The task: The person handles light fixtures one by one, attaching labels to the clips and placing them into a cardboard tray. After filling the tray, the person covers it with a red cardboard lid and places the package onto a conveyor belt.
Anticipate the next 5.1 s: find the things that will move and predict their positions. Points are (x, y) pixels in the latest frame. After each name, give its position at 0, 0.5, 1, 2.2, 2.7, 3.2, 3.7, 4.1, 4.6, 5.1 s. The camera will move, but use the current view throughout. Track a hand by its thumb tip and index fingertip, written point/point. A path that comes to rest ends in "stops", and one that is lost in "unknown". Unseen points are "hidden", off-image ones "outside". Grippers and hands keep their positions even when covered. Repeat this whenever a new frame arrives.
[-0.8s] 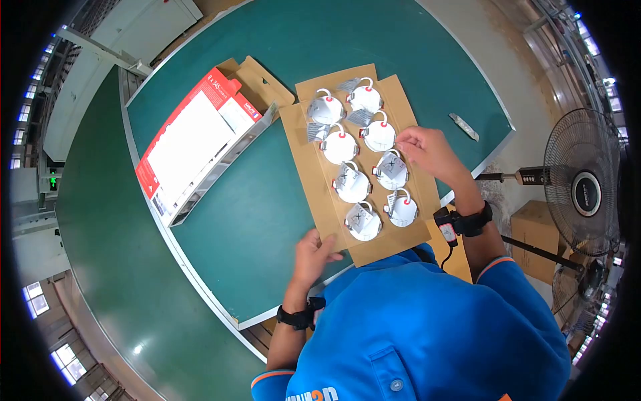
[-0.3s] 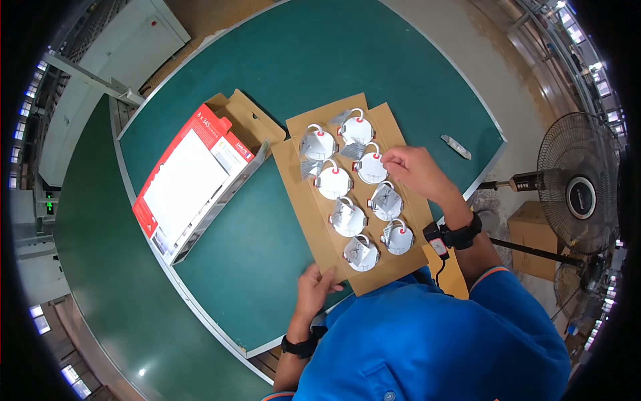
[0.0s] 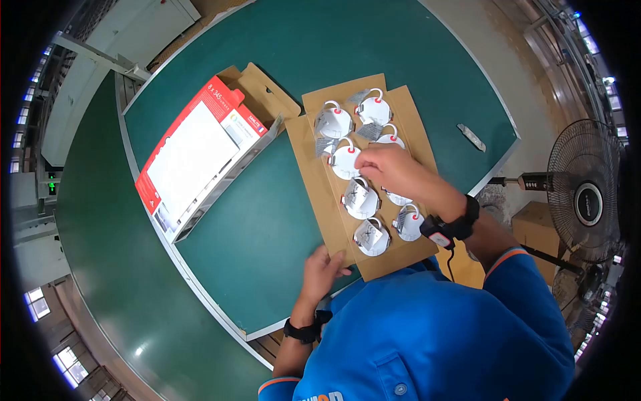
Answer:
red and brown cardboard tray with eight white lights: (365, 174) (365, 174) (365, 174) (365, 174) (365, 174) (372, 170) (375, 161) (365, 126) (360, 190) (358, 192)
left hand: (342, 253)/(343, 247) (342, 253)/(343, 247) (342, 253)/(345, 246) (342, 253)/(344, 247) (343, 252)/(343, 246) (344, 247)/(342, 244) (357, 242)/(355, 237) (336, 227)/(331, 215) (296, 258)/(300, 244) (270, 210)/(268, 202)
right hand: (362, 171)/(362, 166) (352, 174)/(355, 167) (349, 176)/(353, 170) (399, 134)/(386, 124) (411, 116)/(408, 99) (410, 128)/(407, 125) (415, 120)/(409, 116) (480, 114)/(466, 93) (423, 145)/(412, 137) (451, 200)/(443, 195)

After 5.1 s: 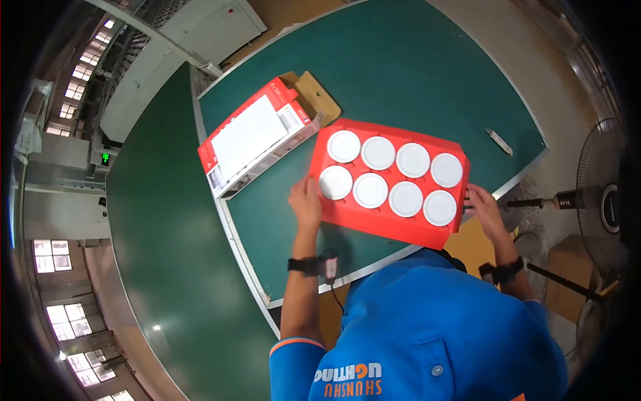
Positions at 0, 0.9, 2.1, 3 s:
red and brown cardboard tray with eight white lights: (390, 180) (398, 165) (254, 138) (206, 262)
red and white product box: (260, 135) (260, 135) (270, 145) (225, 248)
left hand: (310, 181)/(310, 177) (316, 200)/(321, 191) (215, 188)/(220, 203) (216, 317)/(223, 313)
right hand: (472, 190)/(467, 187) (476, 158)/(473, 141) (316, 102)/(310, 104) (221, 206)/(218, 203)

